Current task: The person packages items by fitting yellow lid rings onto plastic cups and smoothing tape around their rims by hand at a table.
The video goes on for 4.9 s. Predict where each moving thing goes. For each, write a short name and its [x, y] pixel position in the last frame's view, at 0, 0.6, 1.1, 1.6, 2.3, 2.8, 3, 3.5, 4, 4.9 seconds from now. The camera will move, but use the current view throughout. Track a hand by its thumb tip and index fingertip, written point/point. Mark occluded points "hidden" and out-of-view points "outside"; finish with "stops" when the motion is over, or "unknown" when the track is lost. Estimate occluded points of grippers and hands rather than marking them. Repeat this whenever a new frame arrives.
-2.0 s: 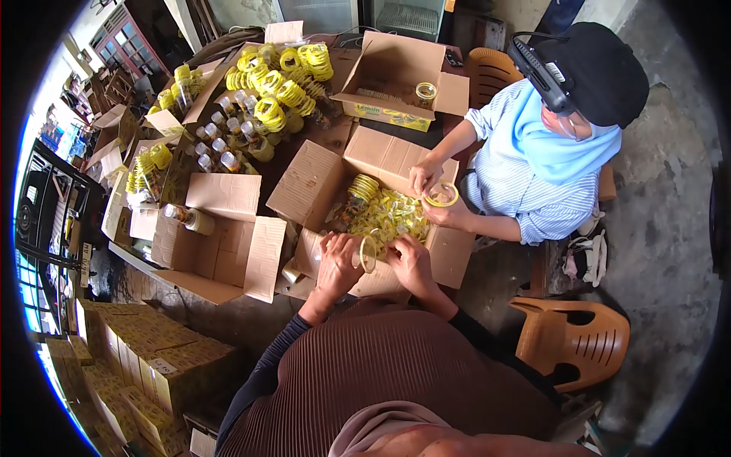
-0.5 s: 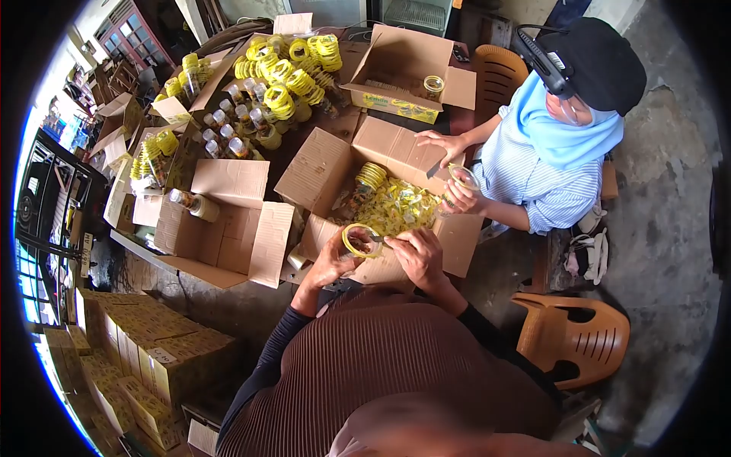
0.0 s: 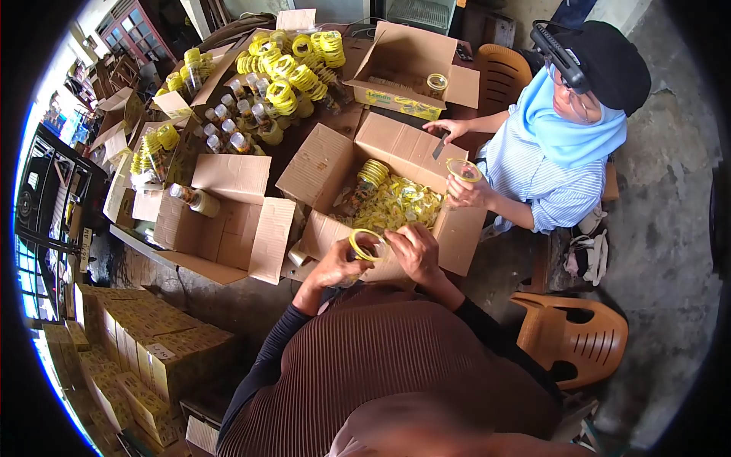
small flat metal blade: [382, 239] [391, 237] [389, 241] [392, 234] [397, 225] [387, 226] [389, 225] [383, 231] [378, 232] [394, 251]
left hand: [371, 264]/[376, 239] [374, 259]/[371, 230] [370, 254]/[371, 227] [367, 249]/[364, 221] [369, 249]/[359, 215] [368, 250]/[370, 225] [364, 247]/[370, 228] [361, 248]/[359, 228] [363, 249]/[357, 226] [369, 253]/[360, 222]
right hand: [393, 238]/[389, 232] [398, 237]/[398, 232] [401, 245]/[399, 238] [410, 237]/[409, 231] [403, 232]/[406, 227] [394, 229]/[395, 224] [396, 227]/[397, 223] [390, 229]/[392, 224] stops

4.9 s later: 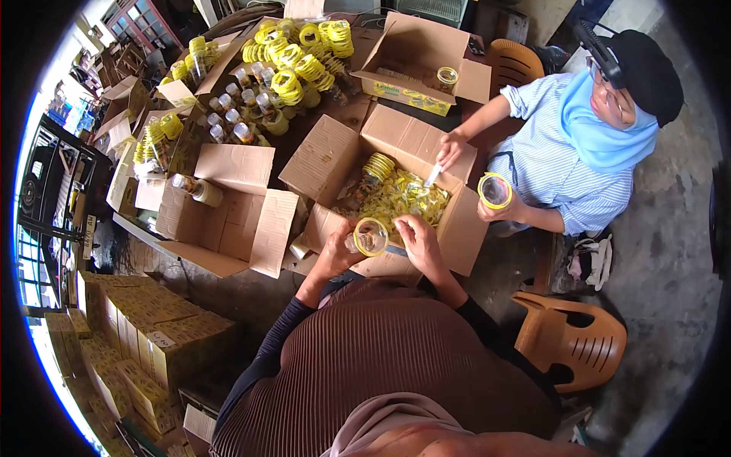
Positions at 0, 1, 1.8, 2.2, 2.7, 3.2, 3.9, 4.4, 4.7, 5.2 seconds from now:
clear plastic cup with yellow rim: [368, 238] [372, 242] [368, 237] [363, 245] [374, 238] [361, 230] [332, 211] [327, 206] [329, 207] [336, 208]
left hand: [371, 251]/[363, 219] [364, 252]/[375, 224] [371, 255]/[375, 225] [361, 267]/[374, 237] [360, 246]/[368, 216] [356, 217]/[357, 209] [340, 218]/[342, 205] [348, 225]/[350, 208] [348, 228]/[353, 215] [352, 230]/[358, 217]
right hand: [392, 227]/[397, 219] [391, 219]/[395, 212] [385, 222]/[384, 222] [397, 217]/[395, 217] [384, 227]/[387, 222] [384, 237]/[392, 229] [403, 225]/[405, 221] [379, 228]/[377, 221] [378, 234]/[376, 227] [380, 233]/[381, 228]

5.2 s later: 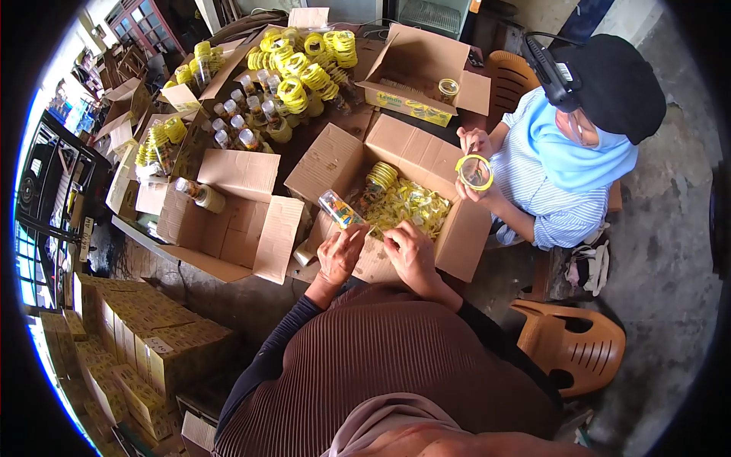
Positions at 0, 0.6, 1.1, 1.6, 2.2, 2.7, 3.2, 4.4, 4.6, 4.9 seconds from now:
clear plastic cup with yellow rim: [344, 214] [347, 213] [361, 232] [378, 236] [375, 230] [382, 229] [373, 247] [377, 232] stops
small flat metal blade: hidden [378, 239] [385, 248] [396, 254] [396, 254] [396, 254] [386, 249] hidden hidden hidden
left hand: [359, 235]/[366, 223] [361, 231]/[367, 222] [353, 219]/[352, 216] [371, 221]/[368, 220] [364, 214]/[362, 214] [381, 236]/[380, 228] [355, 217]/[359, 219] [382, 229]/[380, 226] stops
right hand: [388, 238]/[388, 234] [388, 240]/[390, 237] [392, 240]/[396, 234] [389, 219]/[388, 218] [392, 226]/[391, 221] [399, 220]/[399, 222] [392, 250]/[396, 246] [393, 239]/[397, 236] [393, 237]/[398, 236] [399, 237]/[404, 236]

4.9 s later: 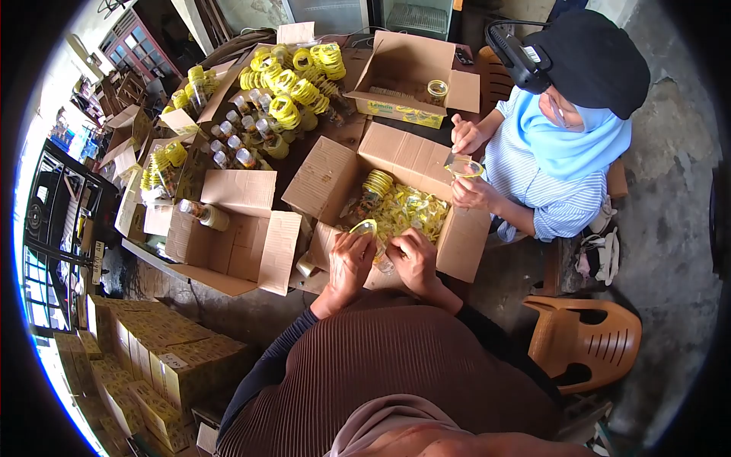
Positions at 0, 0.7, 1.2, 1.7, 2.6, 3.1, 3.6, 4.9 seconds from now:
left hand: [373, 239]/[372, 236] [373, 241]/[372, 235] [380, 245]/[380, 237] [374, 240]/[375, 234] [367, 235]/[364, 232] [380, 242]/[379, 239] [375, 239]/[377, 236] [352, 233]/[349, 228]

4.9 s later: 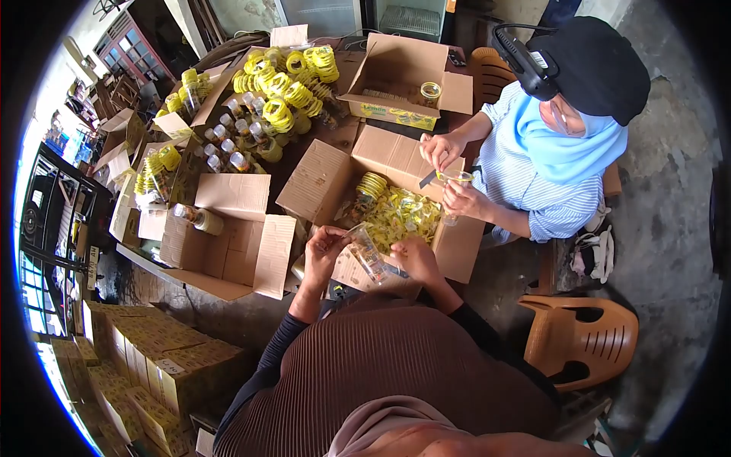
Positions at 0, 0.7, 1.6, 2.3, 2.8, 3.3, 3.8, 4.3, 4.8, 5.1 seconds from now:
clear plastic cup with yellow rim: [367, 252] [371, 245] [363, 238] [346, 237] [341, 236] [332, 240] [327, 247] [321, 253] [316, 266] [310, 270]
small flat metal blade: [395, 271] [391, 273] [391, 273] hidden hidden hidden hidden [376, 257] [371, 265] [366, 262]
left hand: [347, 237]/[344, 232] [364, 235]/[364, 232] [364, 249]/[364, 242] [353, 248]/[354, 244] [350, 244]/[349, 241] [343, 248]/[340, 246] unknown
right hand: [391, 254]/[394, 247] [392, 206]/[391, 205] [388, 225]/[390, 225] [394, 248]/[397, 247] [410, 236]/[413, 235] [396, 234]/[398, 234] [398, 232]/[398, 232] [388, 256]/[392, 253] [382, 262]/[386, 255] [370, 257]/[374, 246]

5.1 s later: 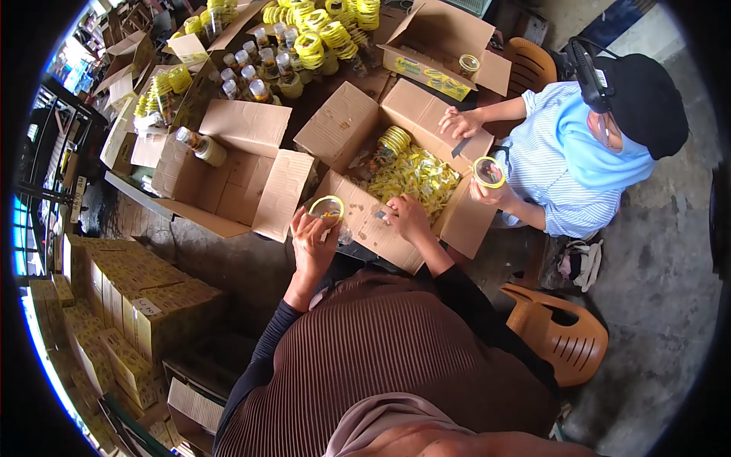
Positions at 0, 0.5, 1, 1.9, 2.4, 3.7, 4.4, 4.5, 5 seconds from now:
clear plastic cup with yellow rim: [328, 215] [323, 219] [341, 198] [353, 205] [367, 205] [381, 205] [371, 179] [367, 177] [353, 173]
small flat metal blade: [383, 216] [382, 215] [401, 196] [387, 203] [389, 209] hidden hidden hidden hidden
left hand: [337, 220]/[335, 217] [330, 227]/[329, 222] [350, 206]/[348, 202] [365, 214]/[364, 210] [377, 209]/[375, 207] [386, 213]/[386, 210] [371, 195]/[374, 189] [369, 195]/[372, 185] [361, 182]/[358, 177]
right hand: [385, 211]/[391, 202] [386, 216]/[392, 205] [400, 196]/[405, 190] [394, 217]/[399, 212] [389, 221]/[392, 217] [411, 217]/[418, 216] [395, 190]/[399, 185] [393, 192]/[396, 188] [374, 199]/[375, 193]

